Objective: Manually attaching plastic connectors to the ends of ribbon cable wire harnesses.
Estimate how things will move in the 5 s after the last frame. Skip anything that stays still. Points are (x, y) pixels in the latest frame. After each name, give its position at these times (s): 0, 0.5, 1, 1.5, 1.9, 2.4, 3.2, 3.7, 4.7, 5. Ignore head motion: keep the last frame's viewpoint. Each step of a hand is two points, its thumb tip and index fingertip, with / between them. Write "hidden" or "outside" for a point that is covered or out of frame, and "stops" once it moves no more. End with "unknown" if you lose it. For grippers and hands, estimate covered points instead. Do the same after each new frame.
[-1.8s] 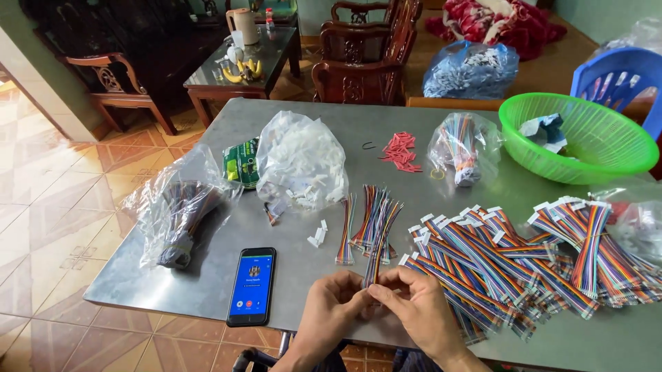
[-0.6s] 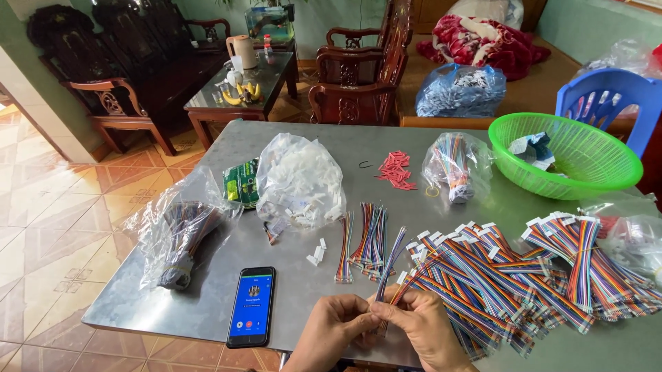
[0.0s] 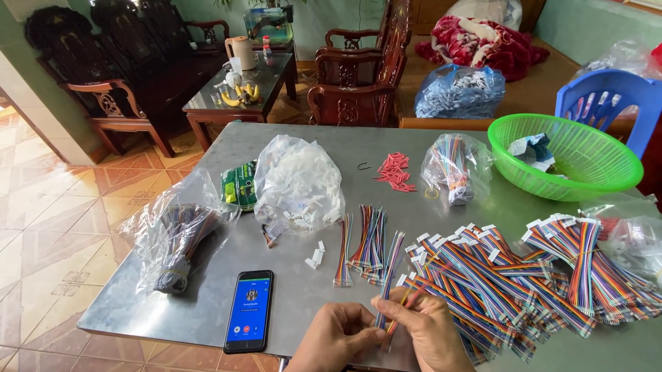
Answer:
rainbow ribbon cable: (387, 286) (402, 313) (385, 350) (386, 361) (387, 362) (392, 359) (391, 358) (393, 355) (397, 346) (404, 342)
left hand: (388, 332)/(378, 339) (398, 368)/(381, 369) (369, 305)/(366, 304) (374, 311)/(369, 319) (372, 307)/(365, 320) (368, 301)/(358, 317) (368, 300)/(361, 315) (366, 299)/(358, 318) (318, 285)/(314, 288) (344, 288)/(342, 292)
right hand: (377, 301)/(392, 311) (395, 287)/(396, 292) (366, 318)/(369, 329) (365, 328)/(366, 338) (365, 329)/(380, 342) (370, 324)/(380, 336) (368, 319)/(372, 328) (369, 313)/(369, 323) (370, 311)/(372, 323) (375, 307)/(387, 322)

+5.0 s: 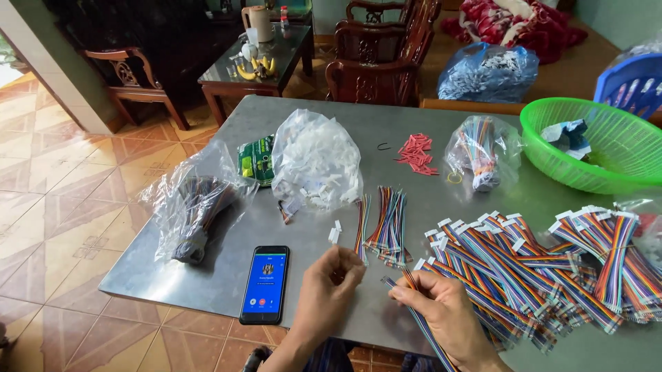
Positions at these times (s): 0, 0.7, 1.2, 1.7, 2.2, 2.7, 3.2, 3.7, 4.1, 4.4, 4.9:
small white plastic connector: hidden (370, 276) hidden hidden hidden hidden (379, 273) (381, 275) (384, 280) stops
left hand: (362, 267)/(360, 271) (372, 281)/(382, 281) (373, 286)/(376, 281) (388, 281)/(383, 291) (386, 281)/(380, 292) (362, 293)/(356, 290) (380, 276)/(382, 276) (379, 275)/(384, 268) (383, 278)/(388, 272) stops
right hand: (394, 288)/(405, 304) (395, 284)/(400, 300) (394, 286)/(394, 298) (386, 293)/(381, 298) (386, 294)/(389, 308) (399, 285)/(399, 298) (397, 293)/(400, 303) (395, 294)/(397, 301) (394, 297)/(397, 306) (395, 296)/(401, 308) (394, 296)/(402, 310)

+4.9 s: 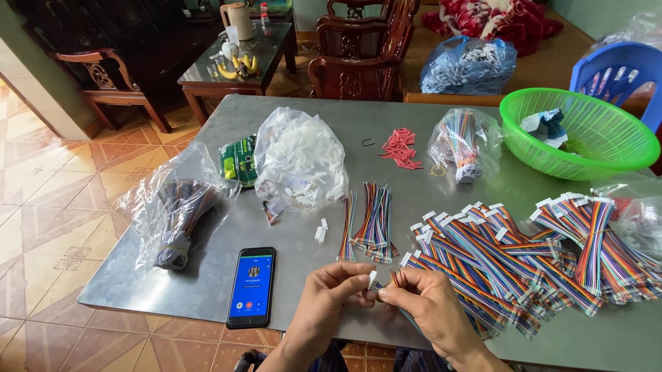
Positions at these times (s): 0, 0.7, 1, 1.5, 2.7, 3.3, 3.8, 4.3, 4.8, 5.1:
rainbow ribbon cable: (411, 317) (408, 312) (408, 309) (408, 313) (402, 317) (406, 333) (399, 317) (419, 297) (374, 257) (377, 260)
small white plastic connector: (372, 279) (372, 282) (372, 281) (371, 282) (378, 277) (374, 278) (377, 278) (424, 241) (379, 195) (384, 197)
left hand: (369, 279)/(374, 270) (368, 289)/(374, 277) (370, 287)/(372, 276) (369, 287)/(373, 278) (376, 278)/(374, 296) (368, 274)/(360, 295) (370, 277)/(363, 297) (414, 323)/(402, 314) (380, 290)/(376, 302) (385, 291)/(376, 305)
right hand: (380, 291)/(388, 304) (381, 292)/(388, 305) (381, 290)/(388, 301) (379, 291)/(381, 302) (381, 291)/(376, 300) (373, 293)/(372, 305) (375, 292)/(373, 308) (421, 255)/(410, 255) (381, 285)/(378, 283) (380, 289)/(381, 291)

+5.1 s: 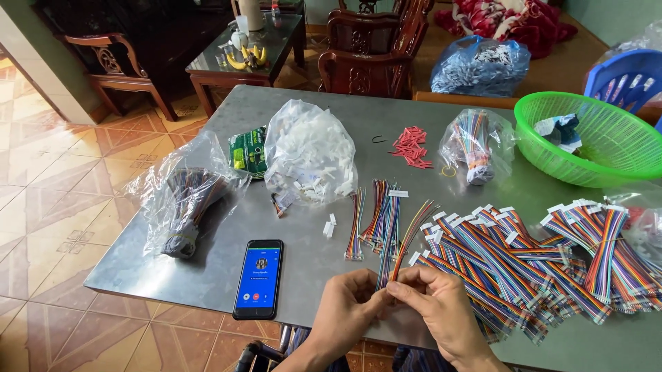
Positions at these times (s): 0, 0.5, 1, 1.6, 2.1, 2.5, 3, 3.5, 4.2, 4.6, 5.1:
rainbow ribbon cable: (388, 256) (389, 256) (394, 257) (425, 280) (398, 318) (396, 331) (405, 335) (423, 321) (410, 323) stops
small white plastic connector: (398, 193) (401, 194) (410, 194) (450, 226) (383, 256) (366, 278) (374, 277) (382, 276) (382, 275) (386, 277) (388, 279)
left hand: (396, 287)/(386, 301) (397, 286)/(385, 302) (397, 292)/(390, 303) (417, 327)/(412, 331) (397, 284)/(393, 273) (387, 277)/(381, 272) (382, 273)/(372, 288) (378, 277)/(388, 273) (378, 273)/(386, 269) (382, 275)/(389, 273) (385, 276)/(391, 275)
right hand: (389, 285)/(390, 287) (390, 284)/(387, 285) (396, 279)/(394, 279) (443, 248)/(437, 244) (399, 275)/(398, 285) (385, 289)/(386, 300) (388, 290)/(390, 300) (409, 270)/(408, 278) (398, 286)/(399, 296) stops

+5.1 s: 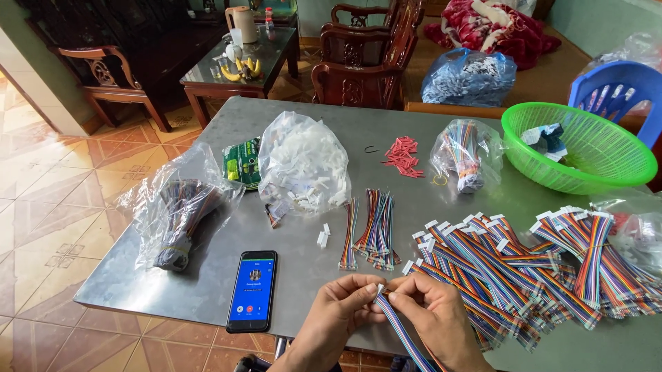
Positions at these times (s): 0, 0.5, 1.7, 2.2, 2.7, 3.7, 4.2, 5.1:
rainbow ribbon cable: (403, 337) (405, 338) (408, 340) (403, 330) (399, 330) (449, 281) hidden hidden
small white plastic connector: (380, 289) (381, 290) (376, 289) (378, 292) (369, 288) (423, 229) hidden hidden
rainbow ribbon cable: hidden hidden hidden hidden hidden hidden (366, 229) (403, 191)
left hand: (376, 287)/(383, 285) (380, 295)/(386, 285) (376, 293)/(379, 285) (380, 298)/(382, 289) (372, 280)/(367, 304) (342, 274)/(347, 274) (344, 275)/(349, 277) (348, 279)/(356, 281)
right hand: (390, 295)/(395, 307) (394, 298)/(397, 311) (384, 296)/(388, 309) (385, 296)/(388, 310) (380, 301)/(386, 313) (424, 234)/(428, 238) (368, 240)/(381, 227) (405, 213)/(414, 193)

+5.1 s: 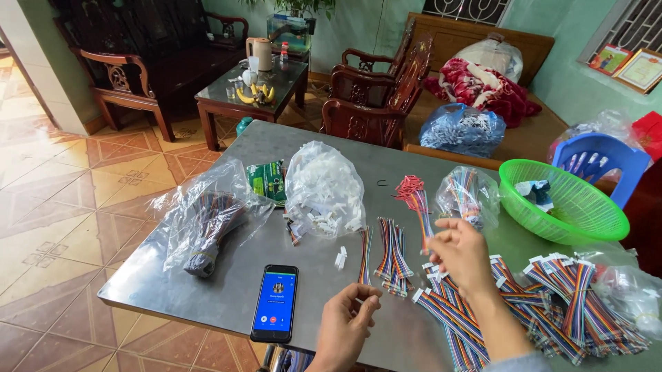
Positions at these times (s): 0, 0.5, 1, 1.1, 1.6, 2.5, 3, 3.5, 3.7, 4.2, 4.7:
rainbow ribbon cable: (425, 224) (397, 282) (399, 283) (401, 284) (403, 291) (419, 300) (432, 317) (427, 347) (412, 367) outside outside
left hand: (376, 298)/(382, 301) (404, 321)/(408, 311) (395, 321)/(390, 299) (397, 320)/(391, 295) (397, 325)/(385, 288) (411, 337)/(398, 287) (422, 357)/(412, 301) (406, 319)/(403, 305) (401, 322)/(397, 323) (398, 327)/(395, 334) (409, 354)/(403, 355)
right hand: (427, 243)/(435, 226) (392, 331)/(399, 297) (402, 316)/(394, 311) (400, 317)/(395, 318) (404, 320)/(398, 323) (406, 310)/(411, 314) (432, 297)/(429, 296) (415, 314)/(417, 324) (393, 332)/(395, 342) (395, 342)/(402, 358) (405, 371)/outside

